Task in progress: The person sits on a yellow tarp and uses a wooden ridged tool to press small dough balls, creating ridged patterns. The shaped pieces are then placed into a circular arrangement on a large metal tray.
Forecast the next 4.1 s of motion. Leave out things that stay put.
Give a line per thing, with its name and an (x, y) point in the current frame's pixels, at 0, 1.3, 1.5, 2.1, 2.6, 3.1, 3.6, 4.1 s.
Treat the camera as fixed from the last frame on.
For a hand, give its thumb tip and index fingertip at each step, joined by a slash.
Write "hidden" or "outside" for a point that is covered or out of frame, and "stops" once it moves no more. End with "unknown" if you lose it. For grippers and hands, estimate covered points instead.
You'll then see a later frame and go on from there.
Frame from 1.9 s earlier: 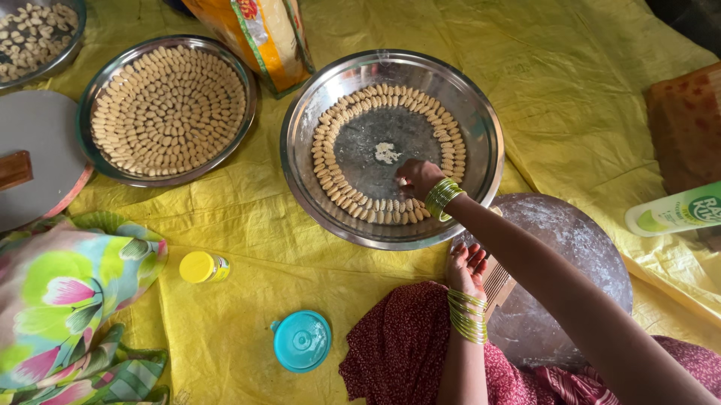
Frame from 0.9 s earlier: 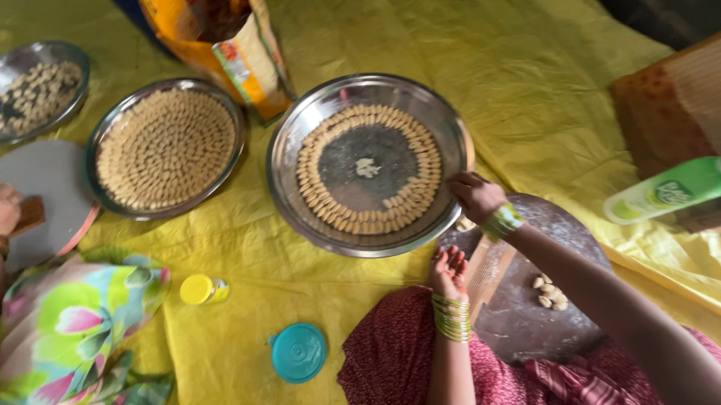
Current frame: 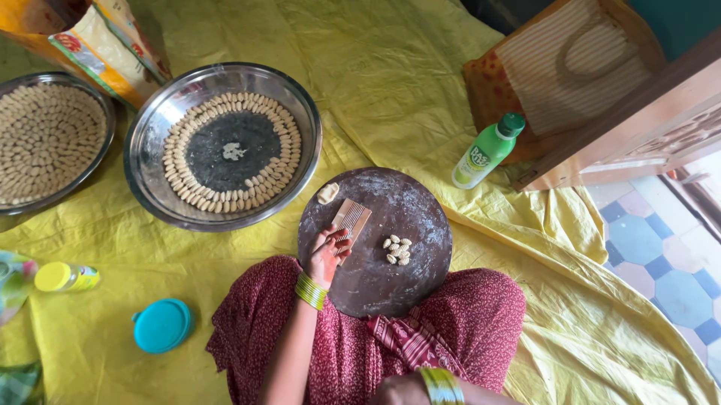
left hand: (331, 238)/(334, 227) (394, 249)/(395, 234) (391, 242)/(392, 226) (249, 180)/(228, 171) (255, 182)/(219, 172) (256, 181)/(220, 170) (318, 185)/(314, 174) (404, 244)/(404, 243)
right hand: (382, 399)/(388, 403) (467, 224)/(458, 215) (469, 222)/(462, 216) (481, 223)/(472, 216) (475, 222)/(466, 214) (471, 224)/(461, 217) (464, 225)/(455, 215) (465, 230)/(456, 220)

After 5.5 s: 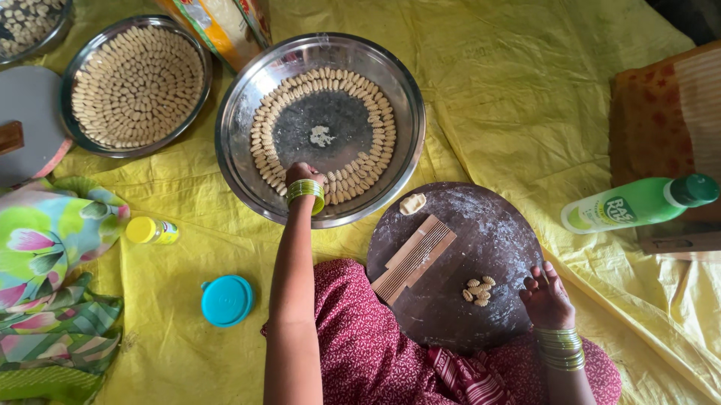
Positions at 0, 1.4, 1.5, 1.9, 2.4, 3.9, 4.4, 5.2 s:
left hand: (316, 174)/(313, 173) (318, 169)/(309, 175) (320, 165)/(311, 162) (402, 238)/(406, 227) (396, 261)/(398, 246) (410, 246)/(408, 241) (406, 246)/(404, 241) (400, 256)/(399, 248)
right hand: (558, 282)/(547, 265) (550, 277)/(539, 261) (548, 275)/(537, 260) (534, 276)/(527, 261) (489, 281)/(479, 270) (380, 152)/(377, 149) (409, 169)/(410, 160) (467, 282)/(470, 265)

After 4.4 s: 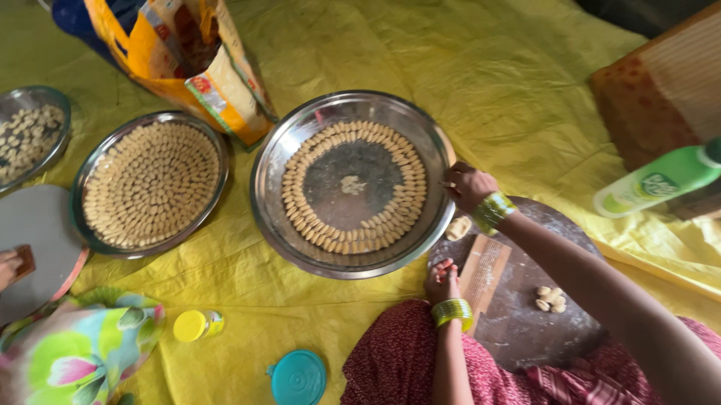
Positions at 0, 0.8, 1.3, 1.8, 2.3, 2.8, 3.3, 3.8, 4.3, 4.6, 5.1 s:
left hand: (454, 267)/(450, 262) (456, 278)/(452, 270) (450, 281)/(449, 274) (453, 267)/(450, 263) (457, 267)/(454, 262) (460, 267)/(456, 262) (457, 266)/(454, 260) (465, 266)/(463, 263) (465, 266)/(465, 263) (464, 267)/(462, 263) (459, 266)/(454, 262)
right hand: (446, 190)/(444, 181) (524, 288)/(520, 271) (524, 274)/(524, 265) (526, 275)/(523, 269) (527, 273)/(520, 269) (525, 273)/(525, 267) (455, 178)/(449, 172) (410, 174)/(407, 163) (406, 175)/(406, 172) (406, 169)/(400, 164) (509, 226)/(515, 237)

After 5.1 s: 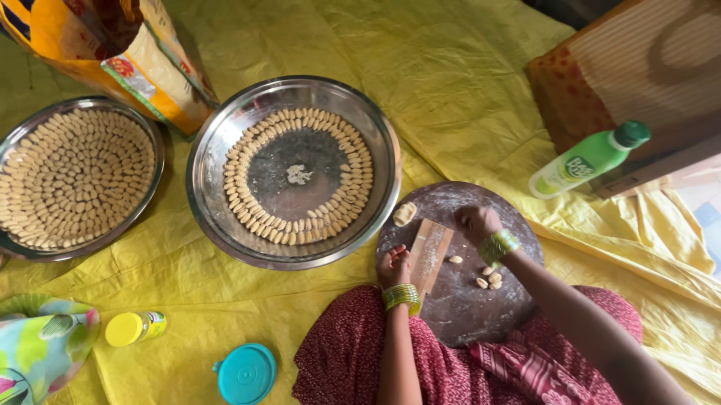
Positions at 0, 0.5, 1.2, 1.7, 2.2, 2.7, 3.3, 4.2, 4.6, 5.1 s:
large steel tray with a ring of dough pieces: (294, 172) (294, 172) (294, 172) (294, 172) (294, 172) (294, 172) (294, 172) (294, 172) (294, 172) (309, 173)
small ridged dough piece: (454, 259) (458, 258) (373, 159) (347, 153) (342, 158) (347, 161) hidden hidden hidden hidden
left hand: (407, 252)/(403, 248) (406, 259)/(403, 253) (414, 255)/(411, 251) (420, 255)/(420, 252) (419, 255)/(420, 252) (419, 254)/(419, 251) (412, 257)/(409, 252) (414, 274)/(410, 262) (342, 265)/(341, 259) (292, 251)/(283, 253)
right hand: (450, 212)/(456, 222) (452, 256)/(453, 241) (376, 164)/(373, 154) (356, 157)/(350, 154) (349, 159)/(342, 158) (354, 164)/(351, 161) (405, 174)/(405, 170) (492, 286)/(486, 270) (506, 280)/(501, 272) (506, 279)/(504, 270)

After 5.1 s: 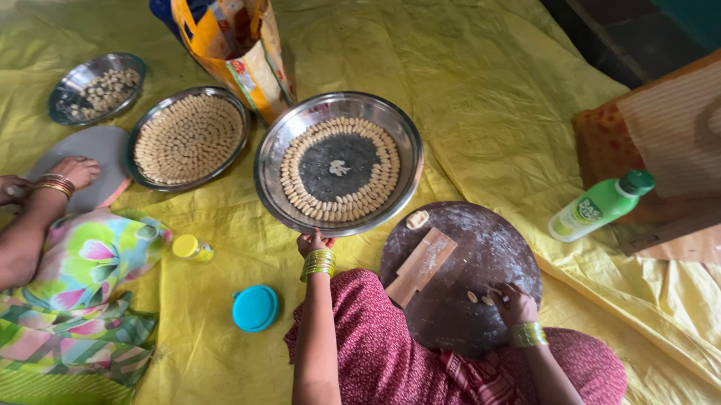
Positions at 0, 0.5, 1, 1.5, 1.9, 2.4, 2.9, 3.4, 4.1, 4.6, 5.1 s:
large steel tray with a ring of dough pieces: (338, 163) (339, 170) (337, 169) (341, 174) (344, 179) (338, 179) (340, 180) (339, 179) (339, 177) (336, 174) (328, 175)
left hand: (316, 223)/(310, 224) (380, 220)/(388, 222) (328, 224)/(346, 219) (331, 230)/(342, 224) (353, 241)/(364, 240) (392, 232)/(399, 239) (403, 237)/(407, 237) (415, 238)/(417, 236) (419, 240)/(420, 238) (417, 237)/(417, 236) (411, 241)/(414, 238)
right hand: (491, 290)/(492, 282) (491, 288)/(492, 279) (489, 288)/(492, 280) (492, 284)/(493, 275) (492, 284)/(497, 275) (487, 265)/(487, 260) (417, 210)/(419, 202) (371, 202)/(372, 195) (373, 200)/(378, 195) (373, 186)/(378, 186) (481, 244)/(481, 239)

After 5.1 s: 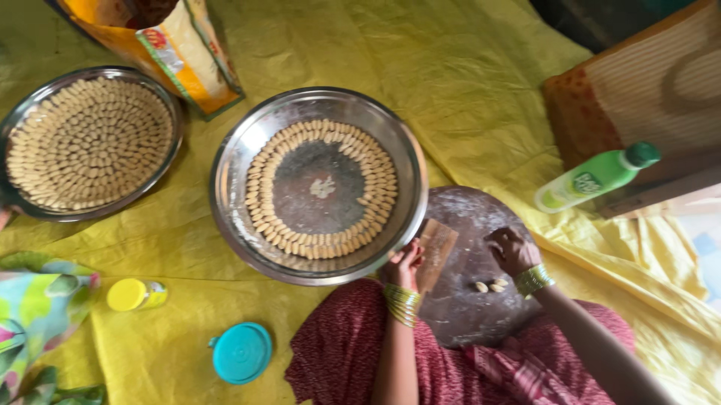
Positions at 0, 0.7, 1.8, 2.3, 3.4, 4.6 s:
small ridged dough piece: (481, 287) (385, 196) (376, 181) (378, 188) hidden hidden
small ridged dough piece: (496, 288) hidden (372, 207) (371, 207) (371, 207) hidden
left hand: (414, 248)/(414, 243) (416, 257)/(415, 247) (418, 250)/(419, 243) (420, 251)/(422, 244) (416, 251)/(420, 246) (432, 275)/(431, 261)
right hand: (488, 244)/(487, 239) (386, 201)/(385, 185) (375, 196)/(371, 193) (382, 200)/(374, 199) (389, 204)/(376, 193) (481, 275)/(485, 268)

